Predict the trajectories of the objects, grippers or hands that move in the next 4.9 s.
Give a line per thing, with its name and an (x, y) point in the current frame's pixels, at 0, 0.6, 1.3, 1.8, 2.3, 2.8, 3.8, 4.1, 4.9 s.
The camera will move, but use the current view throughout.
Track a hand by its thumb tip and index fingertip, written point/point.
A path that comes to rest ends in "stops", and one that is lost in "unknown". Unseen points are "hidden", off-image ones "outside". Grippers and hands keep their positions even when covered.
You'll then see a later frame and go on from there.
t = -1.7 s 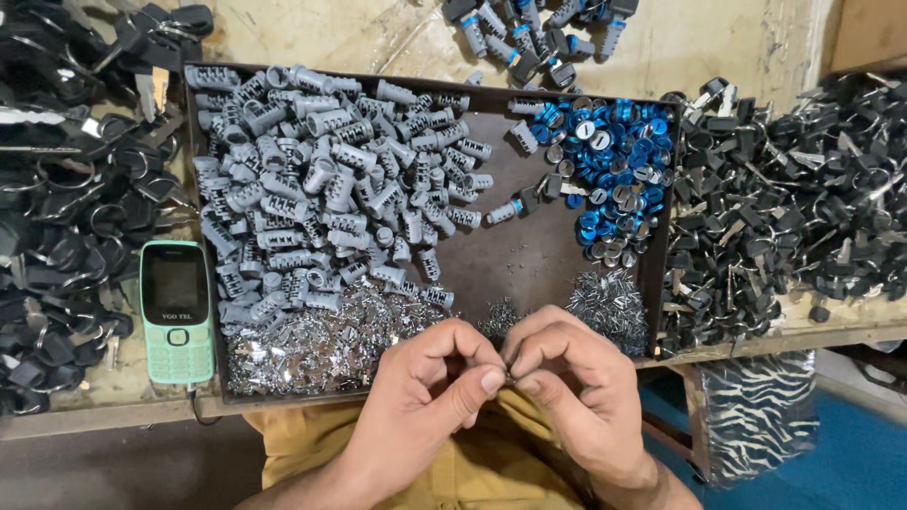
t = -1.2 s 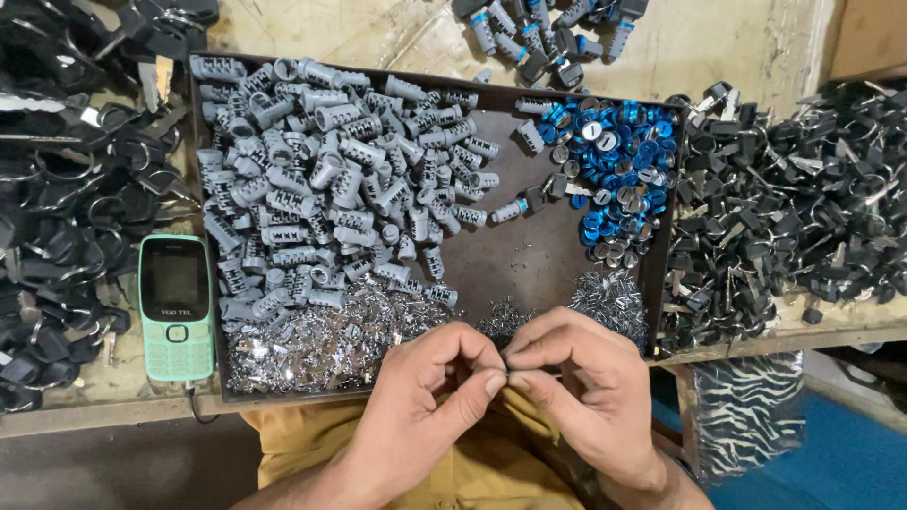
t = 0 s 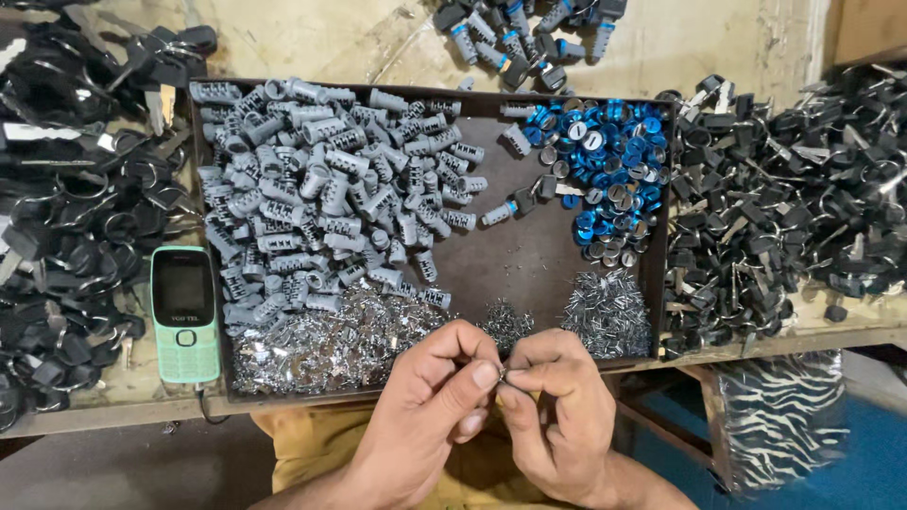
grey slotted lock cylinder: (425, 265) (425, 265) (466, 351) (474, 372) (475, 385) (478, 377) hidden hidden hidden
blue metal lock cap: hidden hidden hidden hidden hidden hidden (554, 222) (573, 234) (467, 368)
left hand: (489, 366)/(489, 375) (487, 374)/(482, 378) (444, 356)/(440, 364) (461, 375)/(443, 378) (462, 382)/(442, 382) (467, 379)/(451, 383) (435, 382)/(435, 371) (451, 383)/(449, 373) (470, 377)/(447, 354)
right hand: (505, 382)/(523, 371) (498, 376)/(515, 363) (473, 349)/(458, 321) (488, 363)/(474, 344) (486, 379)/(475, 357) (492, 376)/(482, 352) (573, 237)/(574, 220) (564, 247)/(570, 219) (490, 404)/(481, 362)

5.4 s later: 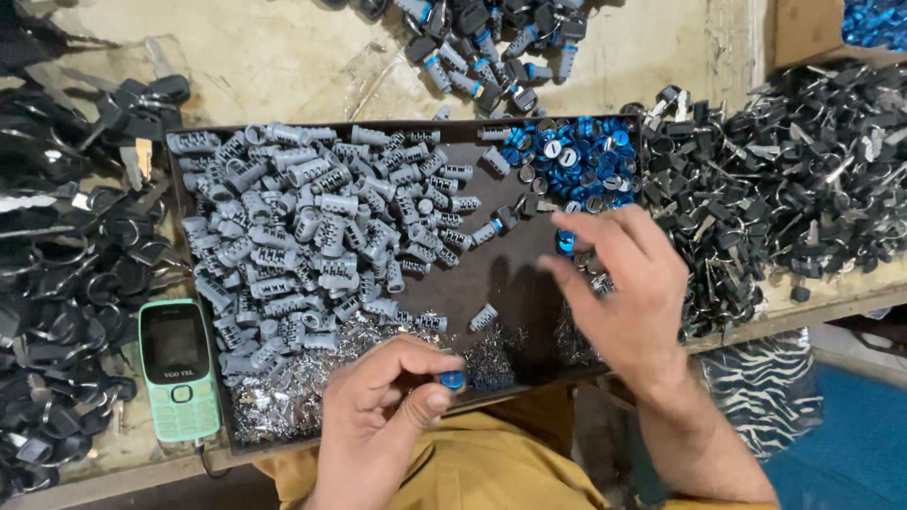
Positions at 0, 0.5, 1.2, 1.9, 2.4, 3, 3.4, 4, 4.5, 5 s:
grey slotted lock cylinder: (441, 380) (425, 365) (451, 396) (441, 397) (472, 422) (477, 429) (462, 429) (441, 430) hidden hidden
blue metal lock cap: (452, 380) (440, 368) (468, 392) (455, 405) (481, 428) (485, 432) (475, 433) (454, 429) (451, 428) hidden
black keys with attached lock cylinder: (507, 217) (495, 355) (489, 384) (530, 376) (548, 378) (545, 383) (532, 383) (494, 422) (468, 431) hidden
left hand: (447, 389)/(450, 372) (440, 375)/(443, 354) (462, 405)/(462, 379) (442, 400)/(456, 396) (460, 415)/(484, 414) (465, 415)/(483, 425) (456, 418)/(477, 424) (452, 430)/(444, 407) (445, 436)/(442, 417) (347, 405)/(332, 373)
right hand: (551, 264)/(565, 223) (524, 370)/(528, 339) (485, 394)/(454, 348) (481, 445)/(478, 388) (466, 464)/(484, 401) (448, 480)/(483, 410) (453, 469)/(471, 404) (483, 432)/(463, 377) (418, 505)/(422, 351) (600, 180)/(705, 50)

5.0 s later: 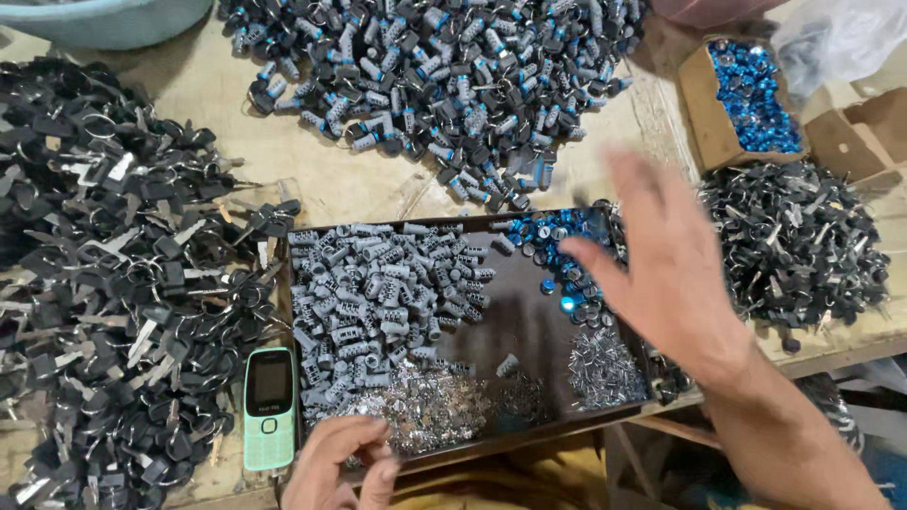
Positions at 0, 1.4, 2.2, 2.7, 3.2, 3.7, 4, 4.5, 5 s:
left hand: (390, 465)/(377, 437) (267, 486)/(270, 425) (333, 484)/(325, 453) (438, 495)/(434, 484) (421, 476)/(416, 476) (455, 464)/(448, 462) (495, 433)/(492, 439) (501, 438)/(499, 447) (506, 440)/(502, 441)
right hand: (569, 243)/(609, 165) (448, 427)/(447, 413) (430, 415)/(417, 406) (448, 477)/(448, 458) (536, 347)/(538, 329) (547, 328)/(549, 317) (514, 423)/(516, 421) (519, 429)/(519, 423) (523, 436)/(520, 423)

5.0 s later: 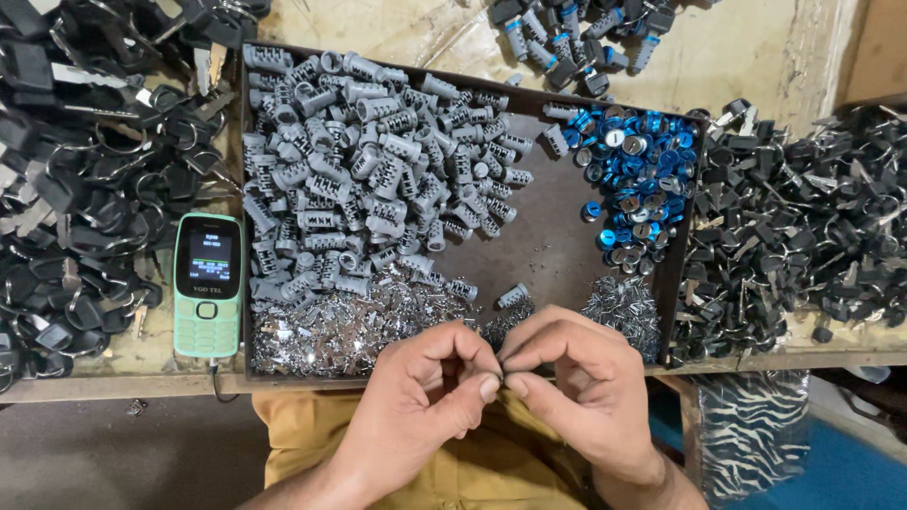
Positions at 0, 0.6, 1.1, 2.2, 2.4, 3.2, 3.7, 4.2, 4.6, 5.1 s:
grey slotted lock cylinder: (512, 296) (512, 296) (512, 296) (512, 296) (512, 296) (555, 327) (525, 373) (507, 389) (492, 370) (434, 496)
left hand: (495, 384)/(490, 383) (476, 384)/(474, 379) (499, 402)/(496, 399) (513, 375)/(507, 376) (512, 377)/(507, 379) (492, 370)/(479, 378) (504, 378)/(490, 383) (499, 395)/(472, 393) (485, 412)/(486, 381) (431, 467)/(417, 463)
right hand: (516, 383)/(517, 369) (622, 344)/(624, 330) (651, 333)/(655, 323) (521, 381)/(543, 372) (523, 383)/(544, 372) (558, 348)/(561, 309) (532, 379)/(532, 354) (519, 393)/(524, 379) (504, 383)/(522, 366) (373, 373)/(344, 334)

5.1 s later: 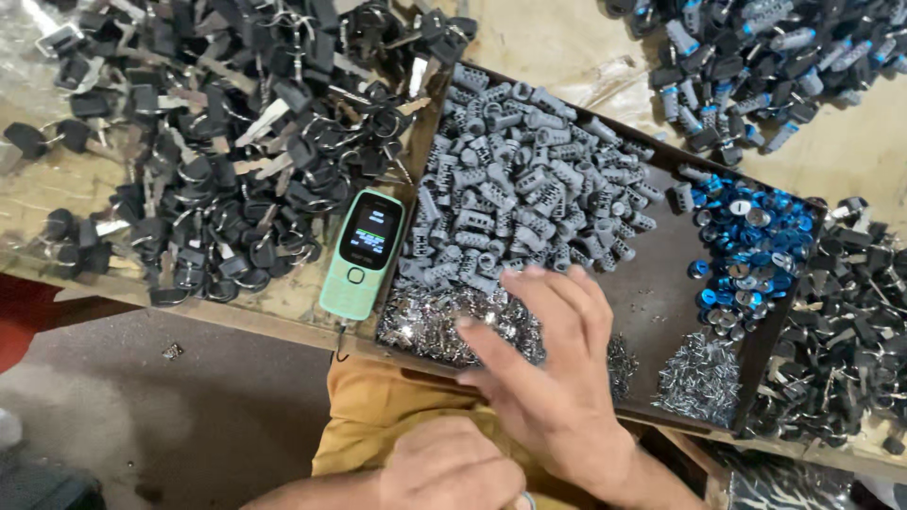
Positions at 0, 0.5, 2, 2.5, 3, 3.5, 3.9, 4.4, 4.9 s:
grey slotted lock cylinder: (526, 500) (508, 495) (598, 390) hidden hidden hidden hidden hidden hidden
blue metal lock cap: hidden hidden (595, 391) (572, 393) (551, 394) (562, 398) (547, 385) (561, 385) (551, 386)
black-headed keys on ring: hidden hidden hidden hidden hidden hidden outside outside (901, 346)
left hand: (523, 473)/(515, 465) (505, 474)/(490, 466) (594, 412)/(594, 398) (574, 417)/(580, 380) (544, 401)/(554, 379) (558, 400)/(565, 385) (543, 388)/(552, 376) (557, 386)/(563, 374) (546, 388)/(555, 376)
right hand: (473, 372)/(470, 331) (359, 358)/(363, 280) (604, 408)/(604, 381) (558, 428)/(596, 388) (797, 327)/(814, 292) (813, 301)/(832, 278) outside (826, 341)/(826, 326) (874, 363)/outside

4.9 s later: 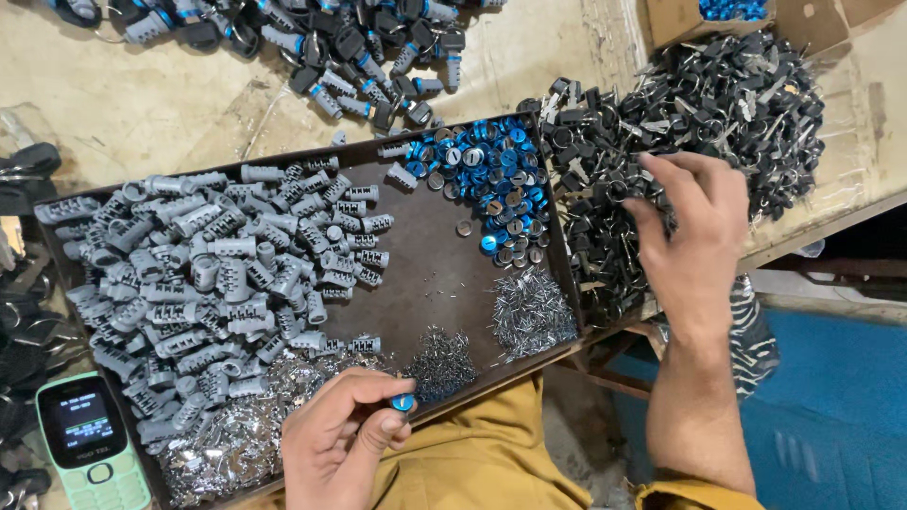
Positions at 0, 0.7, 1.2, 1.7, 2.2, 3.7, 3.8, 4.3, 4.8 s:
grey slotted lock cylinder: hidden (390, 396) (381, 406) (373, 415) hidden hidden hidden hidden hidden
blue metal lock cap: (402, 402) (402, 395) (393, 402) (384, 409) hidden hidden hidden hidden hidden
black-headed keys on ring: (645, 184) (461, 382) (447, 403) (426, 404) (431, 409) hidden hidden hidden hidden
left hand: (397, 408)/(403, 389) (405, 399)/(399, 377) (398, 423)/(402, 389) (371, 411)/(378, 395) (387, 436)/(392, 418) (308, 440)/(295, 433) (318, 440)/(305, 430) (325, 427)/(307, 410) (364, 442)/(343, 422)
right hand: (639, 208)/(649, 173) (470, 382)/(467, 380) (446, 406)/(461, 399) (424, 408)/(441, 404) (424, 418)/(450, 423) (373, 399)/(342, 392) (377, 397)/(339, 386) (377, 397)/(349, 387) (394, 413)/(373, 395)

